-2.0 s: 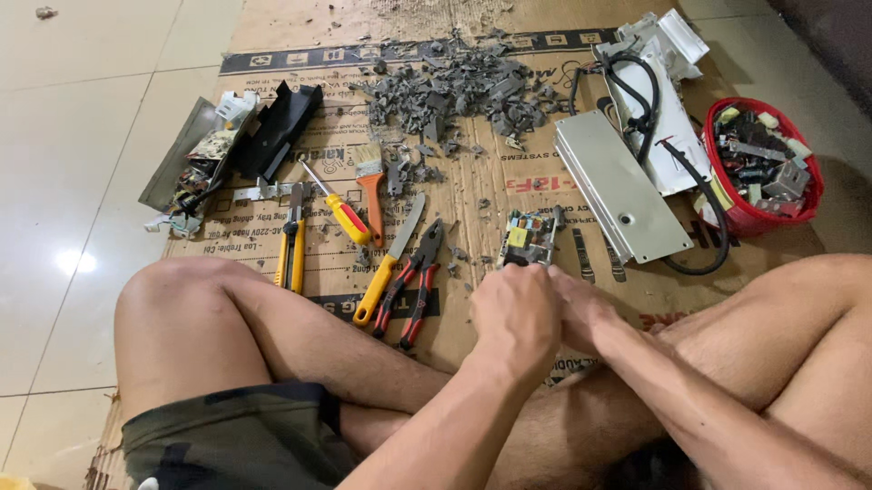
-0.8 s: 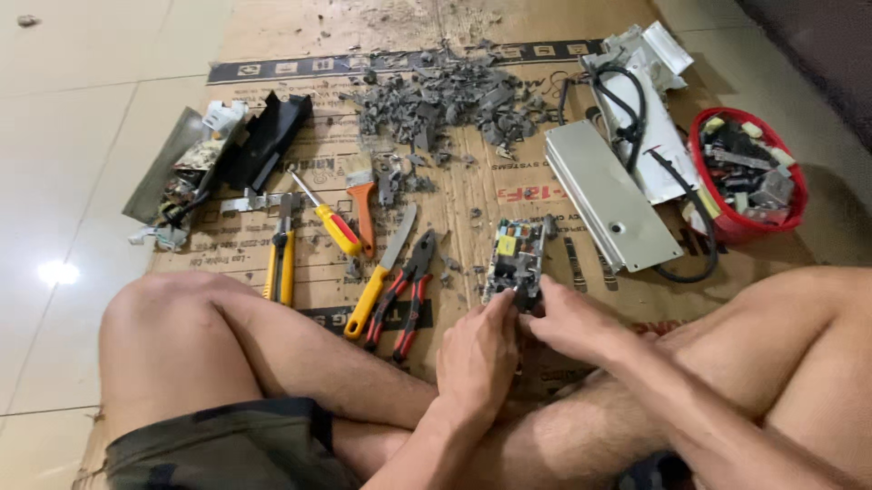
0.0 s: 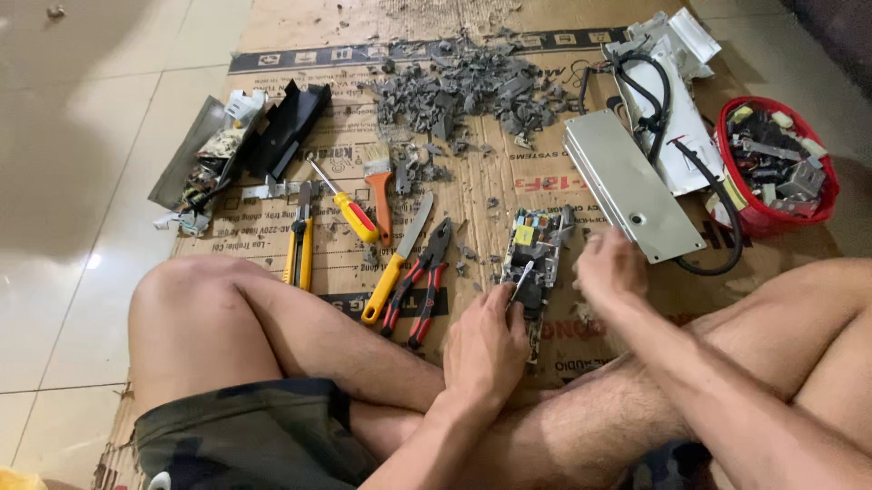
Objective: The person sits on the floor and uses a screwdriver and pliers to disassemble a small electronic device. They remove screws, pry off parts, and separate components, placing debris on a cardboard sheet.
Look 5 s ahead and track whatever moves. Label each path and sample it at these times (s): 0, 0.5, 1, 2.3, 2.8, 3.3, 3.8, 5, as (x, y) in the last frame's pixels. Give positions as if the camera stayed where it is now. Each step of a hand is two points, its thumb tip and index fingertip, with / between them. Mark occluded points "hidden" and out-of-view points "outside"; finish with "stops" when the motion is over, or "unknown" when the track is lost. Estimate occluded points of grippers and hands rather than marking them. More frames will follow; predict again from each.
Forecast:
circuit board with yellow transformer: (529, 275) (527, 274) (529, 280) (509, 282) (521, 278) (533, 270) hidden (549, 276)
small orange-handled screwdriver: (519, 287) (518, 289) (517, 276) (482, 298) (504, 258) hidden hidden hidden
left hand: (516, 306)/(511, 288) (518, 310)/(516, 289) (516, 289)/(518, 283) (477, 309)/(480, 324) (487, 290)/(490, 305) (502, 264)/(493, 279) (543, 240)/(524, 247) (522, 260)/(514, 261)
right hand: (599, 239)/(593, 242) (558, 270)/(553, 269) (538, 267)/(557, 273) (550, 290)/(514, 244) (515, 306)/(522, 252) (509, 304)/(517, 251) (507, 309)/(522, 251) (510, 301)/(517, 255)

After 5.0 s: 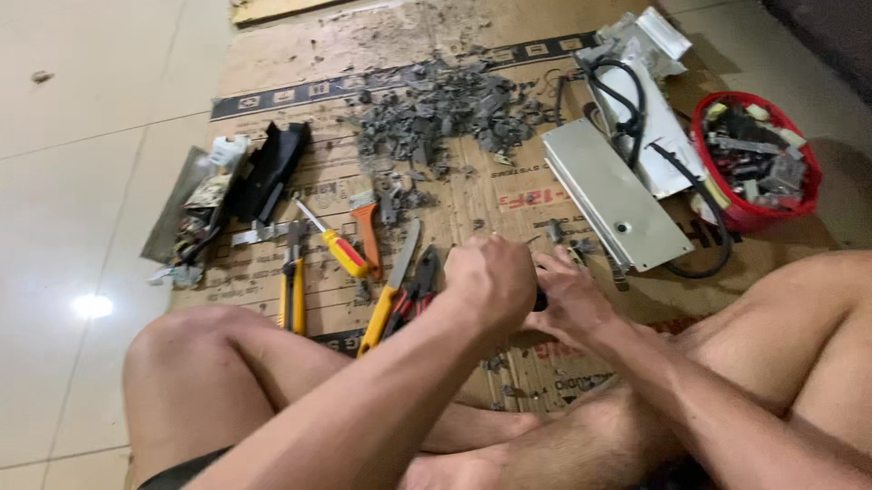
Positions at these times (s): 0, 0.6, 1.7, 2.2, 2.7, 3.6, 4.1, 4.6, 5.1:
circuit board with yellow transformer: (540, 297) (528, 296) (462, 334) (462, 331) (509, 321) (506, 294) (532, 313) (532, 307) (518, 307)
left hand: (512, 281)/(505, 283) (494, 311)/(492, 314) (525, 326)/(519, 329) (523, 309)/(524, 326) (536, 355)/(535, 359) (541, 329)/(540, 338) (533, 338)/(532, 319) (529, 338)/(529, 313) (499, 320)/(500, 299)
right hand: (506, 322)/(509, 274) (517, 325)/(512, 276) (531, 314)/(524, 302) (530, 316)/(531, 313) (533, 297)/(531, 302) (542, 292)/(541, 289) (542, 290)/(540, 289) (543, 285)/(540, 287) (529, 293)/(525, 283)

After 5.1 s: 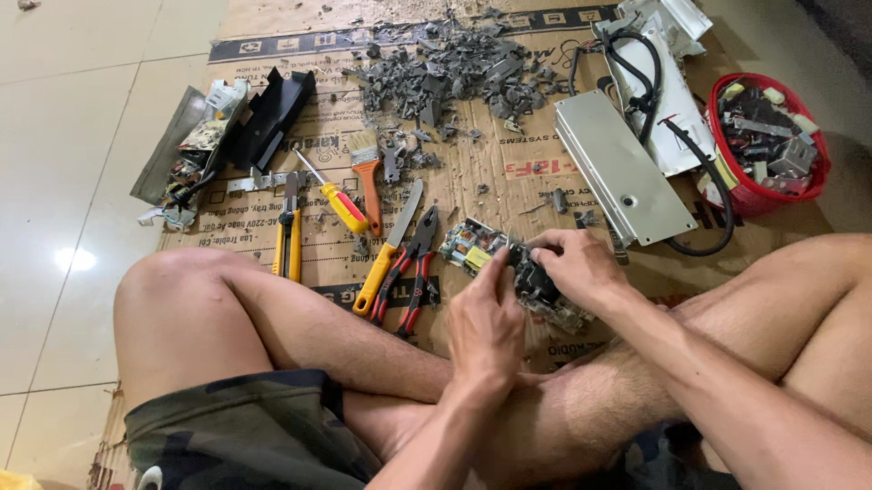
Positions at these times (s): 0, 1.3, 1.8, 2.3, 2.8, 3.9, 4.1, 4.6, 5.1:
left hand: (503, 273)/(504, 256) (528, 293)/(539, 278) (528, 300)/(537, 286) (527, 297)/(535, 282) (527, 289)/(532, 276) (520, 301)/(523, 291) (519, 301)/(525, 298) stops
right hand: (531, 257)/(527, 249) (548, 257)/(539, 253) (535, 261)/(531, 253) (539, 257)/(534, 253) (540, 257)/(535, 253) (518, 244)/(535, 265) (511, 250)/(533, 260) (518, 252)/(527, 249) (514, 252)/(520, 253)

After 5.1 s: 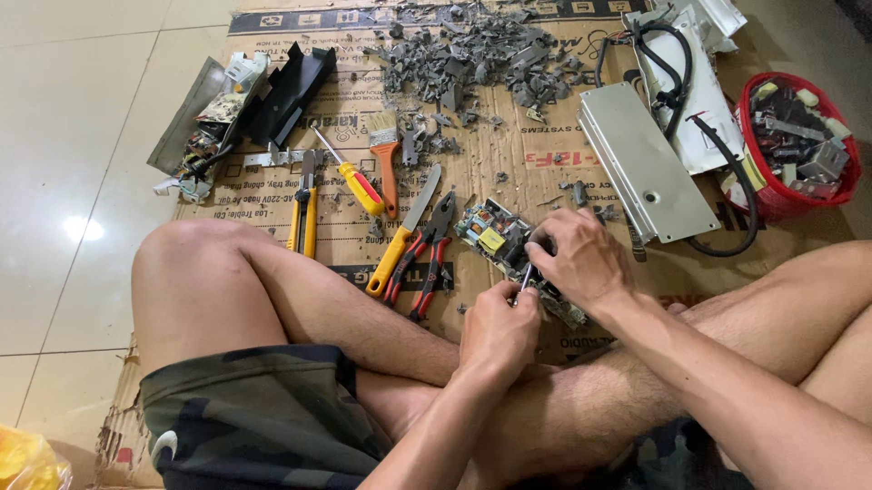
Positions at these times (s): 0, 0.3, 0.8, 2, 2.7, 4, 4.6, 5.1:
circuit board with yellow transformer: (516, 253) (515, 251) (516, 253) (514, 254) (516, 249) (494, 206) (518, 248) (535, 239)
small orange-handled screwdriver: (526, 279) (521, 288) (523, 288) (521, 292) hidden hidden hidden (471, 291)
left hand: (536, 292)/(539, 294) (534, 292)/(534, 294) (536, 299)/(537, 299) (532, 299)/(533, 297) (473, 262)/(477, 275) (513, 239)/(504, 253) (491, 263)/(485, 268) (446, 253)/(415, 240)
right hand: (528, 242)/(534, 244) (529, 243)/(534, 248) (527, 245)/(530, 243) (534, 245)/(538, 248) (524, 291)/(541, 241) (524, 266)/(534, 255) (517, 251)/(532, 231) (542, 236)/(559, 224)

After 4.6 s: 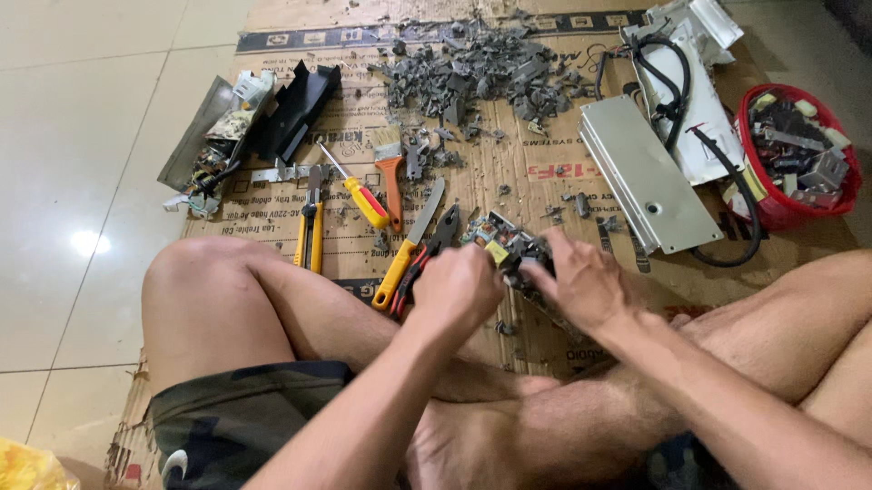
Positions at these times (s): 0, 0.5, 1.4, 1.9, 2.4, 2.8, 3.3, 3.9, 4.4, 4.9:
circuit board with yellow transformer: (522, 261) (539, 252) (541, 252) (549, 248) (554, 250) (547, 246) (547, 244) (553, 249) (553, 249) (540, 246)
red and black pliers: (428, 255) (428, 255) (452, 225) (494, 203) (521, 201) (538, 253) (530, 286) (472, 288) (477, 288) (422, 231)
left hand: (496, 277)/(490, 281) (451, 267)/(420, 254) (441, 245)/(422, 247) (459, 229)/(471, 197) (498, 237)/(495, 211) (532, 263)/(510, 260) (548, 294)/(538, 298) (485, 284)/(490, 284) (491, 293)/(495, 287) (443, 245)/(426, 238)
right hand: (521, 264)/(536, 244) (546, 249)/(563, 236) (553, 249)/(560, 243) (552, 262)/(562, 242) (541, 274)/(572, 250) (546, 282)/(570, 257) (562, 260)/(570, 231) (670, 187)/(657, 206) (668, 183)/(666, 193) (542, 279)/(574, 240)

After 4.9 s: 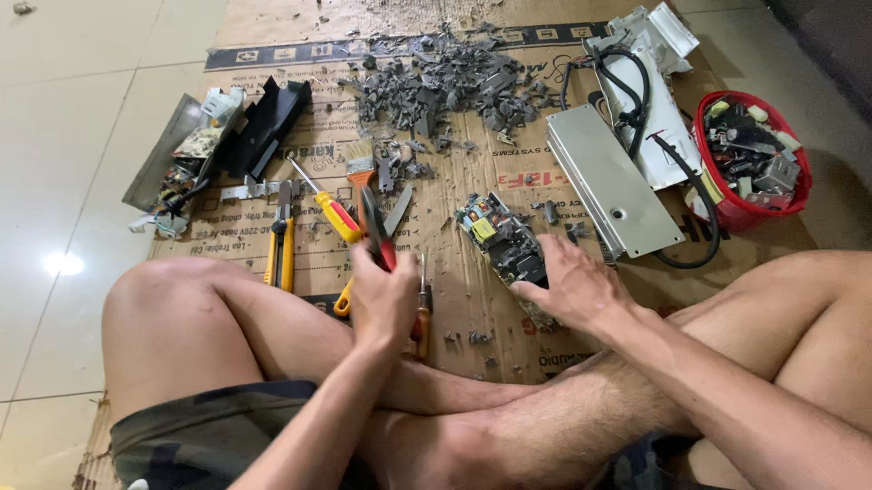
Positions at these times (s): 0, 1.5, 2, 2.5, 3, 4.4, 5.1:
yellow and red screwdriver: (330, 207) (330, 207) (349, 220) (442, 263) (459, 288) (455, 279) (457, 275)
left hand: (409, 259)/(394, 252) (382, 244)/(363, 229) (361, 232)/(334, 227) (439, 293)/(435, 268) (455, 309)/(444, 308) (450, 297)/(438, 295) (450, 293)/(441, 288)
right hand: (512, 287)/(541, 247) (529, 275)/(543, 233) (520, 246)/(536, 242) (512, 254)/(534, 248) (525, 237)/(525, 231) (531, 244)/(526, 235) (532, 243)/(527, 232)

